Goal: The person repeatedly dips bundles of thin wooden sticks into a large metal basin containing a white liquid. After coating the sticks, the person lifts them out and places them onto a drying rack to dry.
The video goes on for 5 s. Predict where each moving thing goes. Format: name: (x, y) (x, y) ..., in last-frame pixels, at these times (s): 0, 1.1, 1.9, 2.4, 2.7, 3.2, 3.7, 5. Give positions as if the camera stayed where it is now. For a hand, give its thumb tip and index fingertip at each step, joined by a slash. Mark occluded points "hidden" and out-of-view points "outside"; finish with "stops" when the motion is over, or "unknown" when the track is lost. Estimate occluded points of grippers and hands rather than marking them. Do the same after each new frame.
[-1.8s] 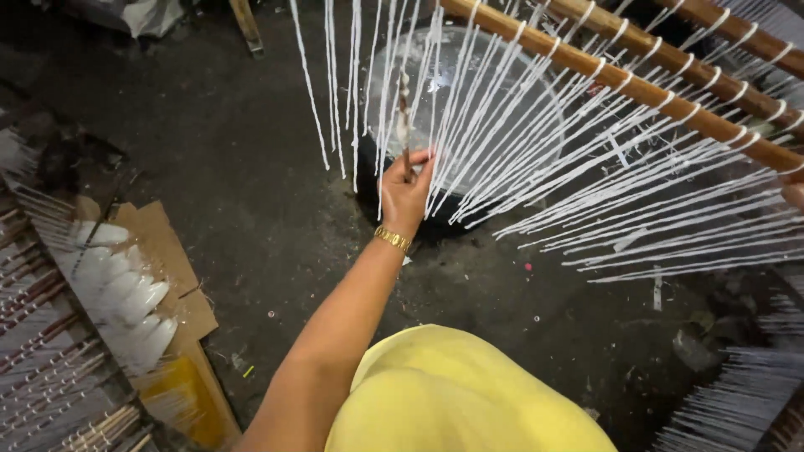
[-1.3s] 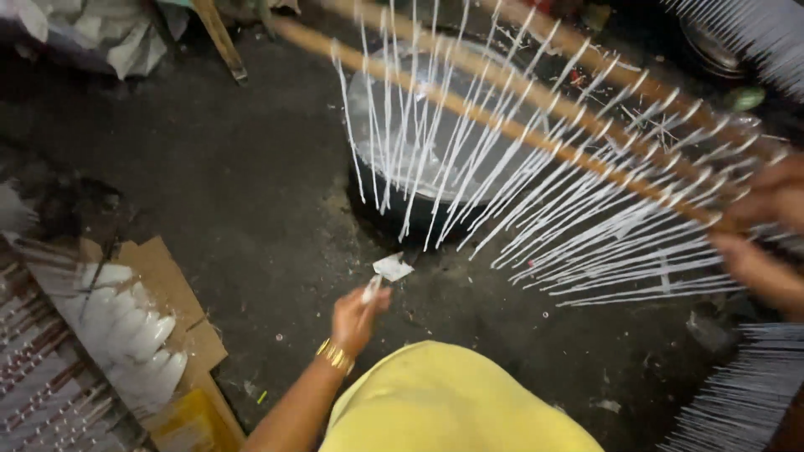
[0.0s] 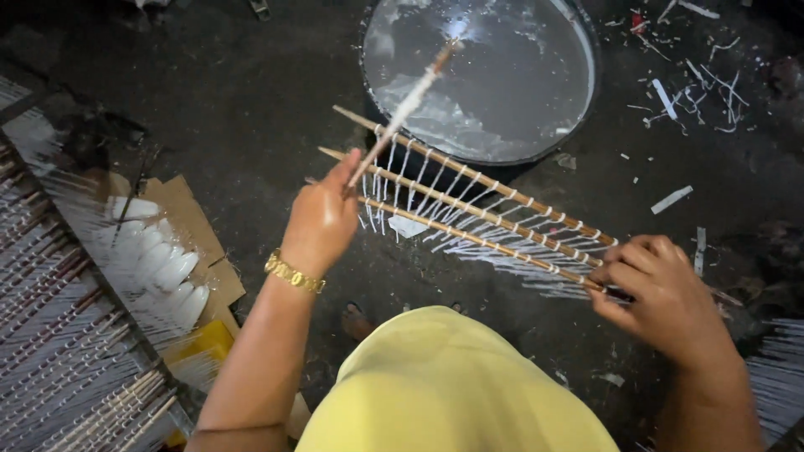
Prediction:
wax-coated wooden stick: (402, 113) (651, 168) (764, 116) (702, 43) outside outside outside (361, 90)
bunch of three wooden rods with white wicks: (502, 218) (566, 199) (550, 52) outside outside outside outside outside
left hand: (349, 195)/(359, 151) (503, 224)/(541, 177) (540, 143)/(613, 84) (503, 81)/(561, 23) (536, 54)/(592, 1) outside outside (391, 133)/(390, 104)
right hand: (596, 294)/(600, 283) (674, 271)/(688, 267) (658, 143)/(670, 128) (584, 69)/(596, 59) (591, 31)/(606, 25) outside outside (550, 45)/(558, 35)

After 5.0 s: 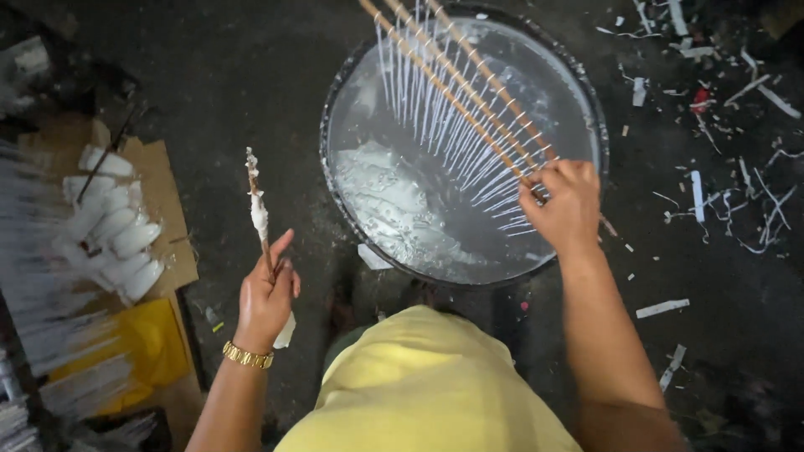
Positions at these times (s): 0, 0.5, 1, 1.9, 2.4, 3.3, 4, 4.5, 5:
wax-coated wooden stick: (259, 211) (308, 253) (292, 270) (428, 198) (404, 177) (272, 269) (279, 271) (272, 293) (255, 311)
bunch of three wooden rods with white wicks: (477, 100) (451, 124) (446, 138) (523, 78) (543, 65) (539, 23) (465, 113) (451, 124) (449, 130)
left hand: (284, 267)/(294, 231) (303, 293)/(312, 260) (291, 307)/(301, 272) (376, 250)/(386, 235) (357, 238)/(364, 223) (268, 290)/(267, 287) (271, 313)/(272, 313) (269, 335)/(269, 340) (249, 360)/(251, 359)
right hand: (520, 190)/(531, 184) (498, 201)/(505, 195) (489, 208)/(496, 201) (573, 165)/(590, 155) (603, 162)/(627, 160) (614, 151)/(624, 143) (513, 195)/(515, 195) (500, 193)/(503, 191) (488, 198)/(491, 195)

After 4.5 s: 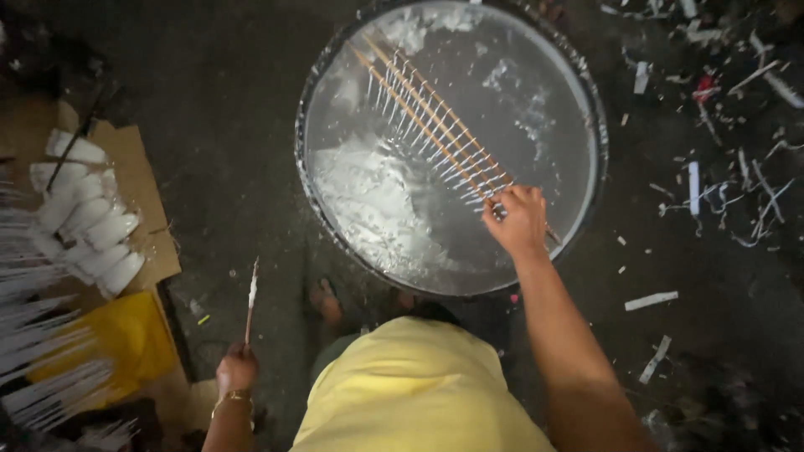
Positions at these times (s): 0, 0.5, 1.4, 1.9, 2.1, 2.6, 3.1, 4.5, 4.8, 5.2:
wax-coated wooden stick: (251, 299) (233, 318) (194, 288) (332, 228) (450, 217) (524, 197) (470, 218) (75, 327) outside outside
bunch of three wooden rods with white wicks: (440, 126) (437, 129) (519, 81) (511, 91) (528, 70) (553, 50) (564, 29) outside outside outside
left hand: (248, 344)/(249, 347) (228, 370)/(230, 368) (196, 330)/(200, 329) (285, 286)/(299, 267) (372, 265)/(383, 239) (417, 249)/(434, 219) (403, 253)/(412, 236) (82, 401)/(87, 382) outside outside
right hand: (490, 202)/(494, 201) (479, 204)/(481, 201) (586, 175)/(589, 168) (573, 169)/(577, 163) (603, 165)/(606, 158) (663, 192)/(668, 178) (696, 208)/(717, 189) outside outside outside

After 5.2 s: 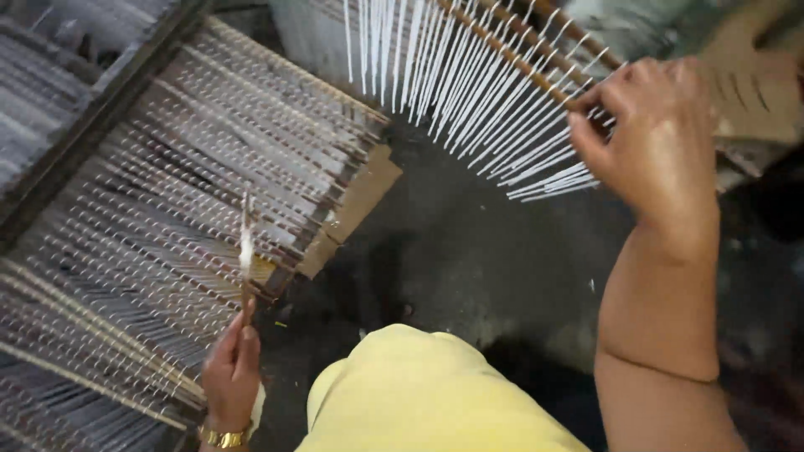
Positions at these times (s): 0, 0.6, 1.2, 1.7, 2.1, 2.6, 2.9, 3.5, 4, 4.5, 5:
wax-coated wooden stick: (246, 254) (168, 204) (199, 184) (221, 182) (222, 176) (215, 186) (216, 191) (212, 204) (208, 203) (206, 216) (210, 221)
bunch of three wooden rods with white wicks: (536, 40) outside (332, 18) (338, 52) (342, 57) (354, 54) (361, 58) stops
left hand: (249, 332)/(246, 306) (182, 278)/(179, 261) (216, 241)/(209, 231) (236, 227)/(228, 222) (243, 219)/(236, 211) (237, 227)/(230, 221) (238, 231)/(232, 223) (236, 246)/(227, 236) (228, 248)/(220, 237) (226, 264)/(219, 251) (226, 272)/(219, 262)
right hand: (578, 110)/(594, 109) outside (349, 29)/(359, 28) (355, 57)/(364, 56) (358, 68)/(361, 66) (364, 59)/(366, 58) (389, 58)/(369, 43) (386, 62)/(369, 57) (382, 69)/(362, 61) (356, 98)/(349, 101) (366, 108)/(355, 106)

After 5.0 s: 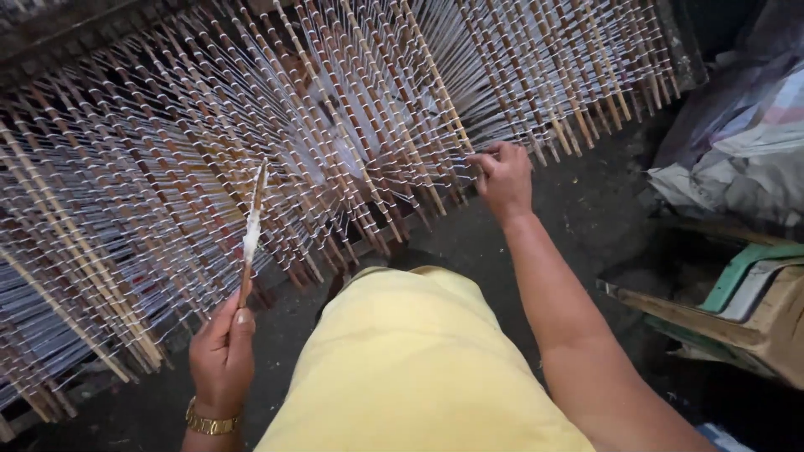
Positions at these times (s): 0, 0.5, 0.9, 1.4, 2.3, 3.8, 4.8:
wax-coated wooden stick: (253, 234) (262, 231) (257, 232) (239, 248) (176, 120) outside outside
bunch of three wooden rods with white wicks, one pale yellow: (430, 94) (430, 94) (423, 90) (421, 75) (568, 32) hidden outside
left hand: (244, 314)/(241, 287) (251, 314)/(247, 286) (248, 316)/(246, 287) (234, 329)/(231, 301) (174, 246)/(198, 218) outside outside
right hand: (482, 166)/(472, 158) (488, 167)/(472, 149) (447, 153)/(447, 145) (441, 141)/(450, 140) (588, 130)/(595, 133) unknown

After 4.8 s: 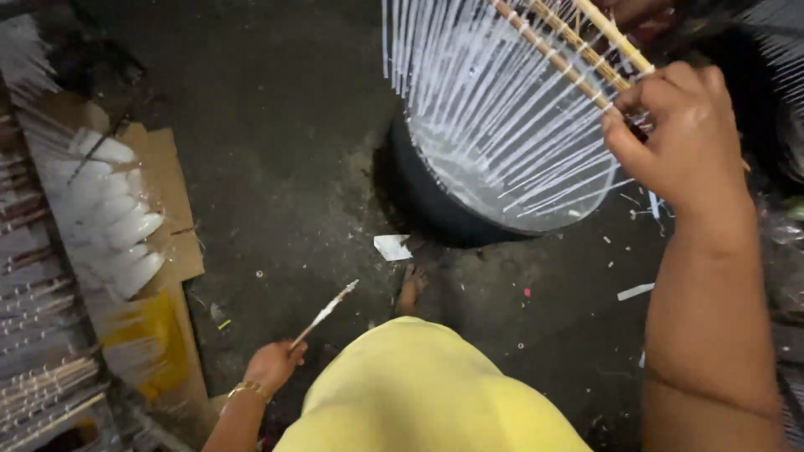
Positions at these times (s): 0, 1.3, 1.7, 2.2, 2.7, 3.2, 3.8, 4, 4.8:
wax-coated wooden stick: (325, 311) (316, 240) (328, 275) (324, 272) (405, 182) (571, 159) (612, 148) (614, 140) (463, 194)
bunch of three wooden rods with white wicks, one pale yellow: (590, 56) (534, 89) (506, 104) (495, 111) (588, 61) (594, 55) (709, 5) (713, 8) (604, 43)
left hand: (304, 343)/(303, 356) (318, 275)/(319, 287) (328, 307)/(319, 331) (326, 305)/(322, 329) (388, 204)/(387, 219) (505, 182)/(525, 167) (535, 181)/(560, 155) (542, 170)/(556, 153) (429, 213)/(438, 213)
right hand: (615, 118)/(622, 107) (557, 149)/(560, 144) (536, 167)/(540, 164) (526, 172)/(529, 169) (618, 121)/(627, 115) (633, 115)/(634, 110) (720, 64)/(729, 58) (722, 65)/(733, 56) (628, 118)/(635, 112)

